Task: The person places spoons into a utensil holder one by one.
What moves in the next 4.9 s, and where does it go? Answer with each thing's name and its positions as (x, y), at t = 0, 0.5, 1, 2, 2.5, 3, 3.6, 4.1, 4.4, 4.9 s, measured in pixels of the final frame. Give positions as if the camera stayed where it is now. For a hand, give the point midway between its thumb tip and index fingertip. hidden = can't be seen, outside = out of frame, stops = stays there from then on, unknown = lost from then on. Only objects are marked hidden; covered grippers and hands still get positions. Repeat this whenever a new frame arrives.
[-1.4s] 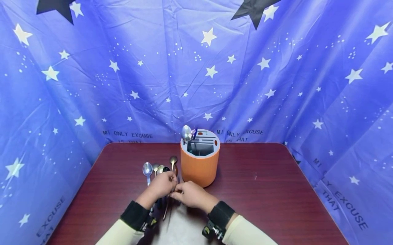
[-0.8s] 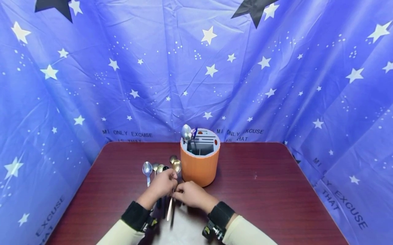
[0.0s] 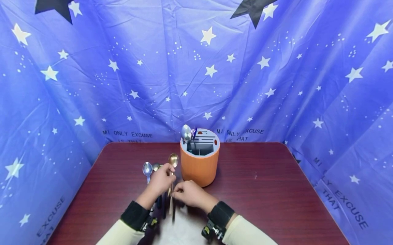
gold spoon with dark handle: (172, 185) (171, 182) (173, 174) (179, 165) (183, 159) (186, 152) (191, 143) (195, 134) (197, 130) (198, 127)
left hand: (176, 176) (175, 172) (176, 167) (181, 157) (186, 152) (189, 148) (192, 142) (197, 135) (199, 131) (200, 129)
right hand: (174, 197) (175, 195) (176, 191) (181, 181) (186, 175) (189, 169) (195, 160) (198, 151) (199, 147) (200, 142)

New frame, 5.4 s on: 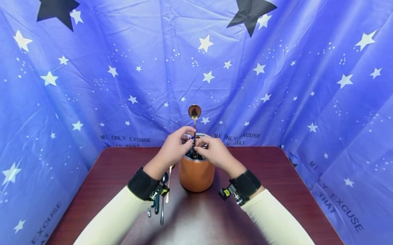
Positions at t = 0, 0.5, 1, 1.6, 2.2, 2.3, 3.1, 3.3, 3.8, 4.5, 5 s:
gold spoon with dark handle: (195, 135) (191, 152) (185, 147) stops
left hand: (197, 136) (188, 153) (181, 168) (172, 182) (168, 191) (168, 192) (168, 200) (167, 200) (169, 201) (171, 201) (173, 201)
right hand: (197, 148) (195, 155) (183, 168) (174, 184) (172, 191) (172, 192) (169, 197) (169, 197) (170, 196) (174, 196) (176, 201)

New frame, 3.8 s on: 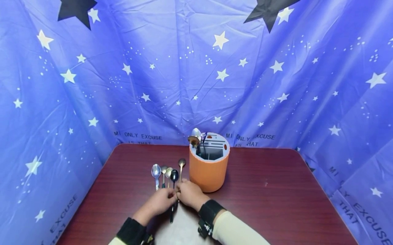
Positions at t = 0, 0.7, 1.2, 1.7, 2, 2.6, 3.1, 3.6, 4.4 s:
slim all-gold spoon: (181, 180) (183, 181) (183, 186) (186, 196) (187, 196) (187, 197) (188, 200) (190, 203) (185, 209)
right hand: (180, 195) (184, 195) (186, 200) (191, 213) (192, 205) (189, 193) (188, 199) (188, 198) (186, 207)

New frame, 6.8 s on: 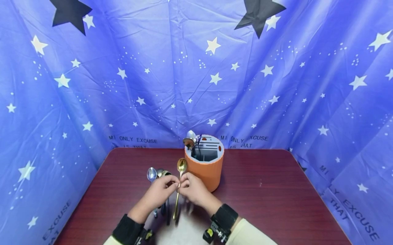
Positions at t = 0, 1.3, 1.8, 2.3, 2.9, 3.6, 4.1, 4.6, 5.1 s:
slim all-gold spoon: (179, 188) (185, 173) (190, 168) (196, 155) (203, 143) (207, 133) (204, 146) (200, 145) (200, 146)
left hand: (182, 185) (189, 191) (193, 187) (197, 180) (203, 170) (206, 158) (205, 159) (199, 160) (189, 169)
right hand: (181, 188) (186, 172) (191, 163) (198, 150) (205, 136) (210, 125) (207, 136) (201, 147) (186, 164)

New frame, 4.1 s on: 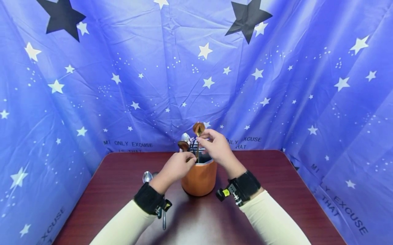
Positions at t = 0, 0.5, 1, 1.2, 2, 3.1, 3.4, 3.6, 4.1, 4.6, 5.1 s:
left hand: (199, 160) (194, 162) (184, 170) (179, 176) (173, 193) (167, 199) (167, 196) (167, 194) (169, 195) (168, 193) (170, 191)
right hand: (201, 137) (195, 148) (181, 165) (178, 171) (172, 192) (170, 203) (171, 204) stops

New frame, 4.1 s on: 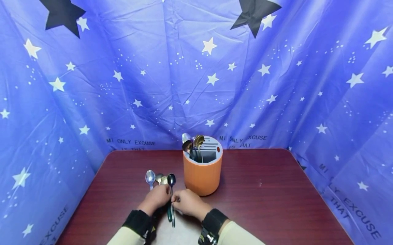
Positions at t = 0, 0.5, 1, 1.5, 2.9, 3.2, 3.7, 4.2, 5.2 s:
gold spoon with green handle: (167, 197) (168, 199) (171, 196) (172, 193) (187, 175) (189, 171) (193, 166) (198, 154) (204, 142)
left hand: (172, 195) (171, 193) (173, 191) (174, 183) (189, 172) (192, 168) (195, 162) (200, 154) (206, 144)
right hand: (175, 206) (172, 207) (174, 207) (175, 204) (189, 185) (190, 181) (193, 176) (198, 164) (204, 148)

